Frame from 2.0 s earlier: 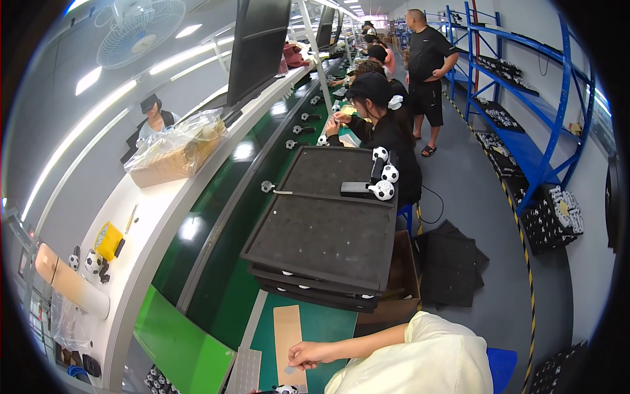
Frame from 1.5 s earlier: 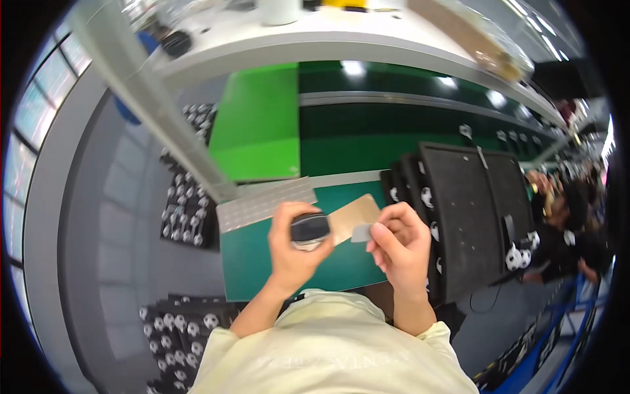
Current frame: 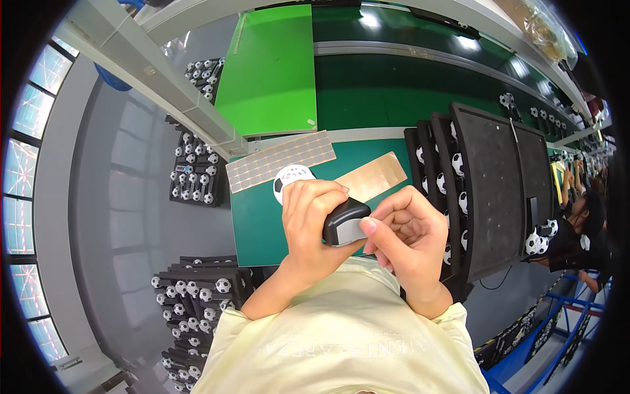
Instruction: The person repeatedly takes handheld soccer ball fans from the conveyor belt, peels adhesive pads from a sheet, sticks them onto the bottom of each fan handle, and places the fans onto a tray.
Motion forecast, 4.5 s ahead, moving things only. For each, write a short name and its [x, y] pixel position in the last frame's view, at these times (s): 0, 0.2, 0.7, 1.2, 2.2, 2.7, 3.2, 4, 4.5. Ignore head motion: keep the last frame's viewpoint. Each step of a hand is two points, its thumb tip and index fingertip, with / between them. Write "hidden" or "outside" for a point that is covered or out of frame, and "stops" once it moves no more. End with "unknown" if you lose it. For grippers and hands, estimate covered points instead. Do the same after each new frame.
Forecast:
soccer ball fan with black handle: [321, 204] [321, 204] [352, 231] [339, 182] [419, 94] stops
soccer ball fan with black handle: [535, 243] [535, 243] [535, 243] [535, 243] [539, 241] [536, 243] [275, 244] [253, 230] [283, 225]
left hand: [367, 223]/[347, 197] [368, 220]/[348, 197] [361, 232]/[354, 219] [348, 215]/[357, 187] [308, 222]/[310, 207] [346, 234]/[350, 216] [263, 235]/[263, 223] [259, 225]/[245, 213] [308, 228]/[285, 204]
right hand: [365, 224]/[376, 220] [364, 223]/[377, 223] [367, 224]/[361, 234] [361, 194]/[350, 198] [527, 231]/[540, 234] [532, 237]/[539, 243] [327, 217]/[328, 209] [320, 224]/[322, 219] [320, 225]/[322, 218]

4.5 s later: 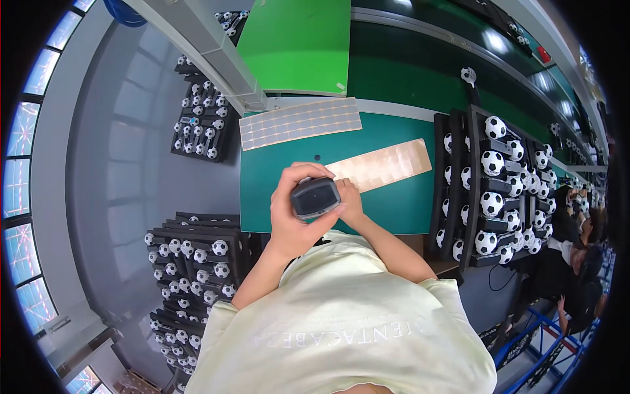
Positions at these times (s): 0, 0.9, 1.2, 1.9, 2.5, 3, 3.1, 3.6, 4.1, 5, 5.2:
soccer ball fan with black handle: [315, 198] [411, 204] [414, 205] [414, 201] [413, 197] [418, 202] [414, 187] [422, 91] [461, 81] stops
soccer ball fan with black handle: [502, 129] [502, 129] [502, 129] [502, 129] [502, 129] [502, 129] [502, 129] [502, 129] [501, 130] [270, 196] [261, 205]
gray adhesive pad: hidden [427, 237] [430, 232] [428, 224] [430, 225] [409, 214] [406, 196] hidden hidden hidden hidden
left hand: [340, 205]/[319, 174] [416, 219]/[417, 188] [420, 221]/[425, 192] unknown
right hand: [332, 195]/[336, 189] [440, 231]/[456, 223] [444, 228]/[454, 224] [441, 218]/[453, 215] [442, 222]/[454, 217] [426, 197]/[436, 192] [422, 184]/[416, 187] [407, 101]/[400, 103] [482, 130]/[500, 119] [336, 194]/[335, 186] [333, 188]/[334, 183]

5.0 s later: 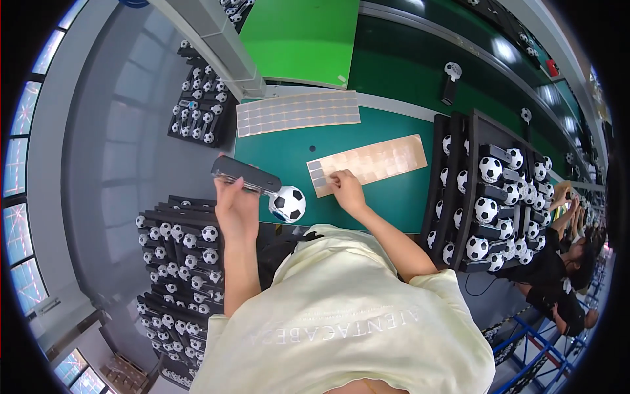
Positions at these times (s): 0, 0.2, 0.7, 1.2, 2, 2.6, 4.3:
soccer ball fan with black handle: [260, 184] [249, 192] [271, 182] [305, 164] [268, 161] [244, 174] [358, 184]
tan adhesive backing sheet: [367, 164] [367, 164] [367, 164] [341, 180] [336, 174] [345, 180] [407, 187]
gray adhesive pad: hidden hidden hidden hidden [291, 196] [347, 186] [401, 217]
left hand: [240, 174]/[227, 155] [249, 186]/[220, 165] [300, 185]/[266, 159] [326, 163]/[295, 134] [284, 165]/[256, 139] [268, 176]/[241, 156] [379, 192]/[393, 167]
right hand: [328, 187]/[328, 179] [326, 180]/[327, 176] [326, 181]/[329, 181] [319, 166]/[325, 168] [292, 196]/[294, 194] [358, 184]/[354, 171] [420, 210]/[436, 208]

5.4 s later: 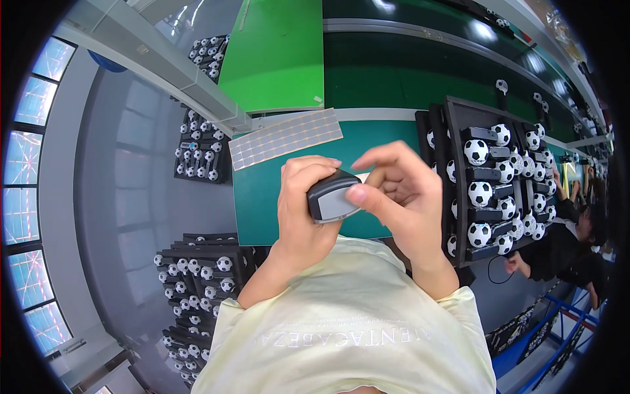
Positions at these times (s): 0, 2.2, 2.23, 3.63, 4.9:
soccer ball fan with black handle: [330, 195] [413, 70] stops
soccer ball fan with black handle: [489, 134] [460, 113] [438, 113] [263, 202] [318, 195]
left hand: [347, 193]/[330, 168] [319, 206]/[318, 173] [326, 202]/[325, 166] [267, 199]/[250, 189] [355, 207]/[339, 181]
right hand: [352, 191]/[367, 182] [468, 138]/[481, 117] [453, 144]/[465, 116] [327, 194]/[332, 194] [359, 215]/[370, 206]

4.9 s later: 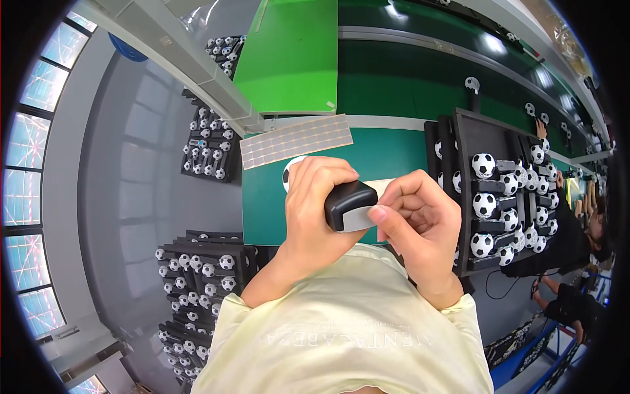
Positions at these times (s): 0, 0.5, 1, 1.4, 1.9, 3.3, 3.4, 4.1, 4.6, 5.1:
soccer ball fan with black handle: [329, 194] [328, 197] [327, 199] [326, 197] [345, 197] [430, 74] stops
soccer ball fan with black handle: [492, 165] [492, 165] [492, 165] [492, 165] [492, 165] [492, 165] [499, 165] [254, 217] [261, 215] [272, 200]
right hand: [372, 210]/[383, 202] [372, 212]/[383, 204] [370, 217]/[381, 208] [367, 215]/[382, 210] [371, 204]/[363, 213] [477, 162]/[495, 155] [483, 161]/[497, 156] [328, 195]/[331, 187] [325, 190]/[329, 187] [327, 186]/[328, 188]

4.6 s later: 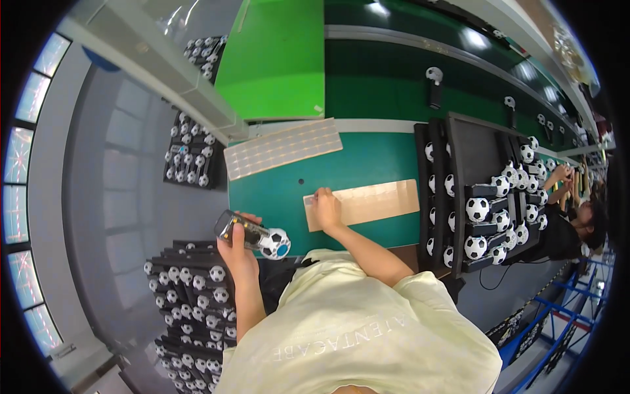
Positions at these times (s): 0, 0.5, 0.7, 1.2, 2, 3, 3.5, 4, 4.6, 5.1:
soccer ball fan with black handle: [254, 236] [265, 222] [291, 211] [350, 227] [353, 230] [351, 225] [353, 226] [355, 226] [352, 225] [340, 214]
gray adhesive pad: [309, 200] [310, 201] [350, 209] [396, 251] [390, 255] [386, 249] [392, 250] [391, 250] [378, 247] [380, 233]
left hand: [237, 224]/[237, 213] [262, 208]/[256, 197] [318, 212]/[298, 194] [377, 236]/[375, 213] [384, 238]/[381, 216] [383, 235]/[378, 211] unknown
right hand: [314, 198]/[318, 195] [316, 196]/[318, 197] [356, 207]/[359, 202] [410, 248]/[423, 243] [406, 245]/[415, 238] [401, 244]/[410, 236] [411, 242]/[418, 234] [408, 245]/[416, 237] [395, 240]/[411, 233] [387, 212]/[369, 223]

